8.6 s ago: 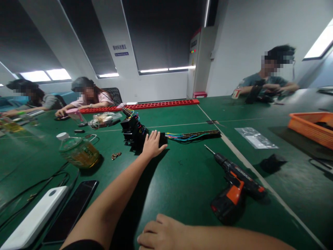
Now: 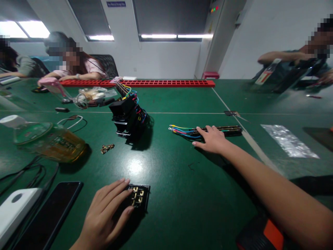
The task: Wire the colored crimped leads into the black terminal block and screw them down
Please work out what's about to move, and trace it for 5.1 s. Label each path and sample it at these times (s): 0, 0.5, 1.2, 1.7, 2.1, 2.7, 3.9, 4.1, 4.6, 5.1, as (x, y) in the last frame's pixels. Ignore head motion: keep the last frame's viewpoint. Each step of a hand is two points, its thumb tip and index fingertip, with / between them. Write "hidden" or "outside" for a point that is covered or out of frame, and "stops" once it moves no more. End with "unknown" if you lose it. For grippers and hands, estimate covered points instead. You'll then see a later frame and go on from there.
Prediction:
black terminal block: (135, 196) (134, 199) (132, 203) (130, 208) (130, 212) (128, 217) (118, 226) (116, 226) (116, 225) (121, 207)
black track with colored crimped leads: (207, 133) (199, 137) (188, 147) (180, 160) (180, 170) (187, 192) (197, 222) (198, 225) (196, 223) (194, 211)
left hand: (127, 204)/(132, 191) (127, 206)/(131, 193) (127, 210)/(130, 198) (127, 216)/(129, 200) (127, 219)/(129, 202) (126, 224)/(129, 207) (119, 235)/(120, 213) (119, 236)/(119, 214) (121, 233)/(119, 214) (126, 213)/(129, 195)
right hand: (193, 142)/(197, 127) (186, 150)/(190, 131) (174, 162)/(178, 140) (166, 176)/(171, 148) (165, 187)/(170, 156) (169, 209)/(173, 170) (181, 237)/(182, 190) (183, 240)/(183, 193) (184, 236)/(183, 193) (183, 229)/(182, 189)

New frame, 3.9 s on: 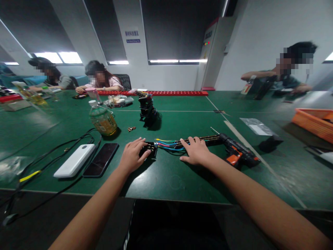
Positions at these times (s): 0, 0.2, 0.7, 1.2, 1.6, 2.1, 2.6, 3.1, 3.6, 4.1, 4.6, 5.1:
black terminal block: (148, 149) (148, 149) (147, 148) (148, 144) (148, 144) (146, 143) (146, 143) (145, 143) (146, 143) stops
left hand: (150, 151)/(148, 146) (150, 151)/(148, 146) (151, 149)/(148, 146) (152, 145)/(152, 141) (150, 144)/(152, 139) (148, 142)/(149, 138) (148, 142)/(150, 138) (148, 142)/(149, 138) (148, 142)/(149, 137) (150, 144)/(152, 138) (151, 143)/(153, 137) (152, 142)/(153, 136)
right hand: (180, 158)/(181, 139) (182, 159)/(182, 140) (182, 157)/(182, 140) (182, 156)/(181, 140) (170, 159)/(173, 155) (170, 155)/(169, 158) (170, 148)/(170, 152) (172, 148)/(171, 151) (169, 152)/(168, 154) (168, 148)/(167, 147) stops

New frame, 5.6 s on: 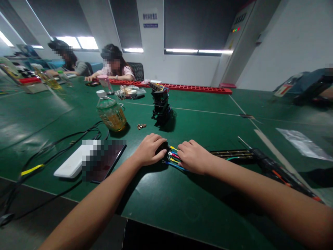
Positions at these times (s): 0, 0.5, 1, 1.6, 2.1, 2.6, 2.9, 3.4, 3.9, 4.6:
left hand: (166, 150)/(167, 142) (167, 149)/(168, 141) (168, 148)/(168, 140) (169, 151)/(170, 142) (171, 153)/(176, 144) (172, 153)/(176, 144) (172, 154)/(173, 144) (171, 154)/(172, 143) (171, 154)/(171, 146) (169, 152)/(171, 146)
right hand: (179, 160)/(181, 157) (178, 158)/(180, 155) (179, 157)/(179, 153) (178, 155)/(179, 152) (176, 158)/(178, 152) (174, 158)/(175, 150) (174, 158)/(177, 153) (175, 153)/(178, 156) (175, 154)/(178, 156) (173, 153)/(175, 157)

